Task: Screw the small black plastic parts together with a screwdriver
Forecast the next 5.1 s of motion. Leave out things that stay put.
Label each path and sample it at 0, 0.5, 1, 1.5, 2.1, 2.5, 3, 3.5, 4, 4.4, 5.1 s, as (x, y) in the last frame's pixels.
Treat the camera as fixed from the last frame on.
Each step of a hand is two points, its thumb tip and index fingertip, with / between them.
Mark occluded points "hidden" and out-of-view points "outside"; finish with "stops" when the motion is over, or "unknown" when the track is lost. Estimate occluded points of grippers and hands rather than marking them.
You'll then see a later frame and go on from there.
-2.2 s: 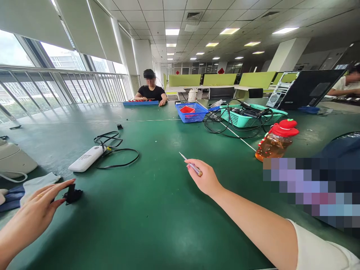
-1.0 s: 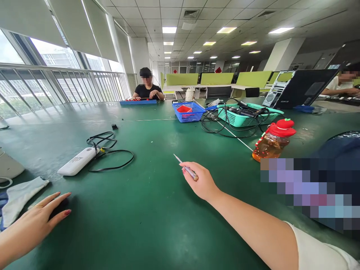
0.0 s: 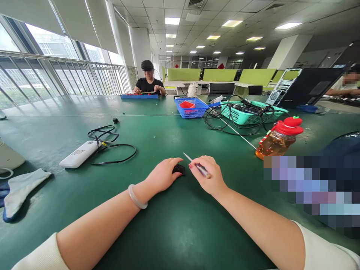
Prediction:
clear-handled screwdriver: (199, 167) (195, 192) (191, 195) (193, 192) (201, 167) (203, 170) (194, 191) (193, 186) (197, 179) (197, 177) (197, 166)
right hand: (192, 164)/(191, 169) (181, 195)/(190, 195) (178, 194)/(186, 194) (181, 187)/(188, 191) (194, 160)/(197, 171) (197, 160)/(200, 174) (182, 189)/(190, 192) (183, 184)/(188, 189) (189, 175)/(192, 183) (188, 174)/(192, 182) (193, 165)/(190, 168)

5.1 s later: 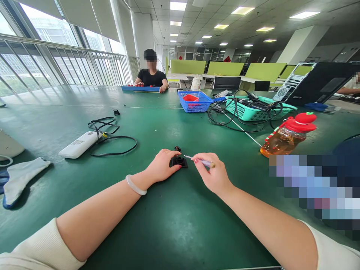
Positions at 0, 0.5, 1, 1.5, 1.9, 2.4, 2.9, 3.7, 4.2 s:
clear-handled screwdriver: (200, 160) (203, 158) (203, 161) (199, 168) (200, 168) (198, 163) (202, 154) (191, 156) (196, 154)
black plastic housing: (178, 161) (178, 162) (178, 162) (179, 163) (179, 164) (179, 163) (180, 163) (166, 155) (172, 160)
left hand: (181, 166)/(182, 155) (179, 167)/(183, 157) (179, 167)/(182, 156) (180, 171)/(183, 157) (181, 170)/(184, 157) (181, 167)/(185, 157) (169, 158)/(174, 154) (168, 159)/(171, 148) (178, 162)/(176, 154)
right hand: (196, 159)/(192, 162) (199, 151)/(196, 162) (200, 154)/(196, 165) (193, 164)/(191, 172) (195, 164)/(193, 172) (192, 160)/(189, 166) (200, 151)/(198, 152) (191, 159)/(186, 155) (197, 153)/(193, 153)

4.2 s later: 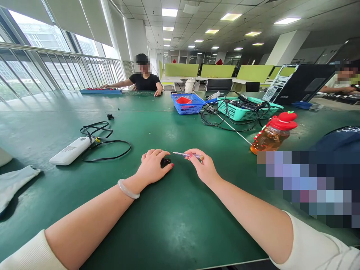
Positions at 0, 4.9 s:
black plastic housing: (165, 162) (55, 192)
left hand: (172, 164)/(170, 156) (52, 195)/(63, 177)

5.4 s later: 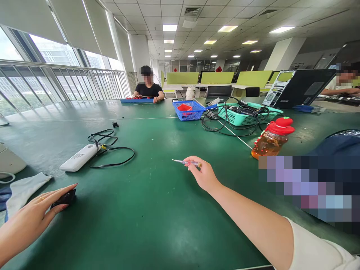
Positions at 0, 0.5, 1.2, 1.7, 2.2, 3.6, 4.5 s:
clear-handled screwdriver: (187, 163) (187, 163) (198, 159) (193, 181) (190, 191) (198, 168) (197, 168)
black plastic housing: (66, 198) (67, 199) (183, 174) (177, 170) stops
right hand: (188, 163)/(183, 164) (188, 162)/(183, 163) (193, 157)/(194, 160) (184, 180)/(189, 183) (180, 188)/(186, 193) (196, 158)/(195, 171) (191, 158)/(194, 171)

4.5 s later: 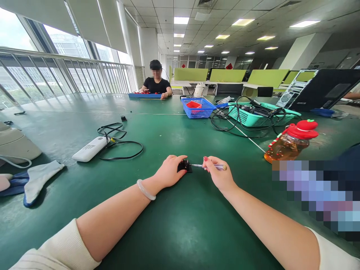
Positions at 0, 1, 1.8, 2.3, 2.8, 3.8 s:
clear-handled screwdriver: (209, 167) (204, 181) (207, 168) (209, 172) (202, 176) (216, 161)
left hand: (185, 171)/(188, 157) (185, 172)/(188, 163) (186, 172)/(189, 163) (186, 175)/(188, 162) (187, 173)/(188, 163) (176, 160)/(182, 153)
right hand: (203, 157)/(205, 170) (194, 178)/(198, 184) (201, 158)/(203, 171) (200, 161)/(204, 177) (190, 170)/(195, 182) (214, 149)/(212, 162)

